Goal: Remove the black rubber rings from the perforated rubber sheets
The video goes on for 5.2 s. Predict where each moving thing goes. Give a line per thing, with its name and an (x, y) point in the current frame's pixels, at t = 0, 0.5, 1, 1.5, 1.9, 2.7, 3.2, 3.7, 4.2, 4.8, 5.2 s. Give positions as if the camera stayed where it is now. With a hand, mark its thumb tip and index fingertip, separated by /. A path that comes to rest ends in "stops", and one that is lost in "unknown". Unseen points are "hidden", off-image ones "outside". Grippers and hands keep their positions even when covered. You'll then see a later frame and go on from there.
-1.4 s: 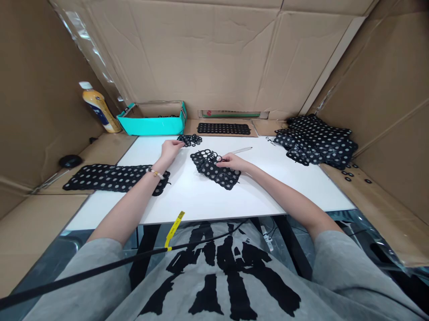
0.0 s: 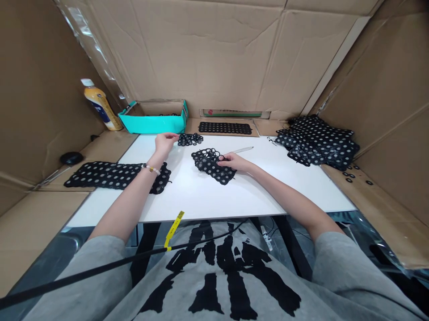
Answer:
left hand: (180, 137)/(179, 137) (180, 146)/(181, 147) (183, 148)/(186, 144) (199, 146)/(203, 142) (216, 158)/(216, 156) (176, 137)/(175, 130) (216, 163)/(215, 160) (181, 141)/(182, 139) (171, 152)/(169, 150) (204, 152)/(208, 150) (204, 153)/(209, 150)

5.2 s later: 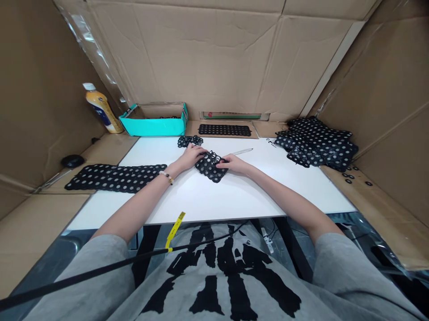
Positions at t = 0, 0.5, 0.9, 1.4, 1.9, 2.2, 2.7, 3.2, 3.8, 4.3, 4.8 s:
left hand: (204, 155)/(209, 152) (201, 149)/(200, 149) (183, 135)/(181, 135) (218, 162)/(216, 159) (216, 161)/(217, 162) (186, 141)/(188, 144) (186, 142)/(186, 138) (218, 168)/(215, 162) (205, 150)/(205, 153) (182, 149)/(181, 148) (184, 150)/(183, 149)

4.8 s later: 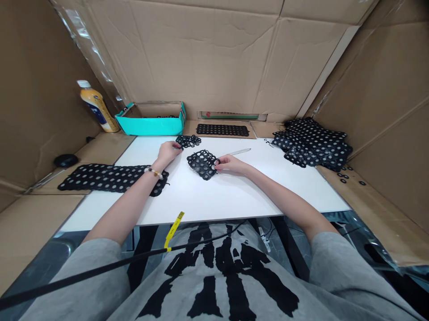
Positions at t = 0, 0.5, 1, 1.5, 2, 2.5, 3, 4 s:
black perforated rubber sheet: (203, 164) (203, 164) (203, 164) (203, 164) (211, 160) stops
left hand: (182, 150)/(181, 149) (177, 146)/(176, 143) (177, 150)/(181, 149) (185, 146)/(189, 144) (215, 168)/(209, 165) (212, 163)/(213, 164) stops
right hand: (214, 169)/(217, 168) (214, 169)/(217, 168) (214, 170)/(217, 168) (214, 167)/(217, 166) (215, 167)/(217, 159) (214, 167)/(219, 160) (214, 164)/(219, 158) (210, 165)/(215, 167)

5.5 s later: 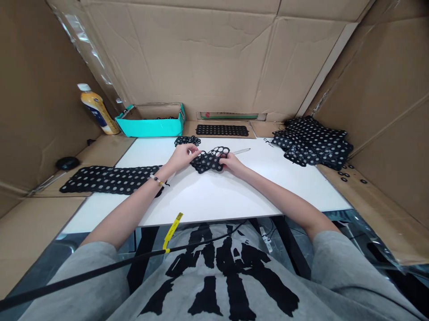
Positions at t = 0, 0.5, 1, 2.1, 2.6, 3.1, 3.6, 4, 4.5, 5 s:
left hand: (202, 153)/(200, 155) (208, 159)/(207, 160) unknown

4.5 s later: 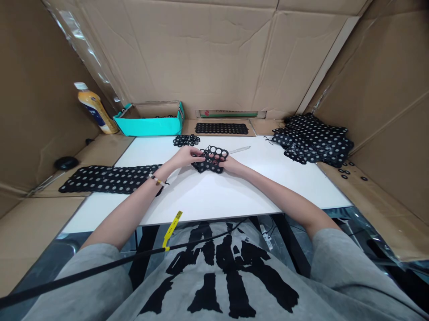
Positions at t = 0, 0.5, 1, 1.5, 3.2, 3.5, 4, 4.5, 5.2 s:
left hand: (206, 160)/(203, 158) (179, 143)/(177, 144) (194, 154)/(194, 153) (201, 156)/(194, 161) (165, 155)/(162, 154) (170, 136)/(173, 134) (212, 164)/(210, 163) unknown
right hand: (219, 167)/(212, 160) (220, 167)/(216, 162) (220, 167)/(215, 161) (219, 154)/(211, 155) (211, 160)/(214, 165) (211, 160)/(214, 162) (211, 165)/(213, 163) (215, 164)/(218, 162) (215, 165)/(212, 157)

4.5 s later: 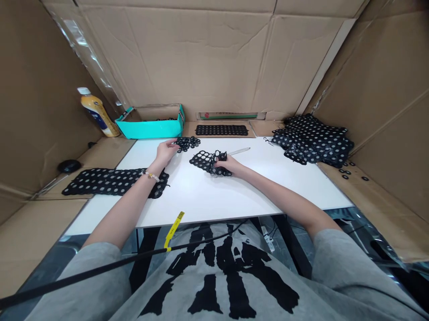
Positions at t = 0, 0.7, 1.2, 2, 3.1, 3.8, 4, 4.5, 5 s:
right hand: (215, 166)/(218, 163) (215, 167)/(212, 158) (219, 165)/(216, 157) (217, 166)/(215, 157) (219, 164)/(212, 157) (216, 160)/(215, 157) stops

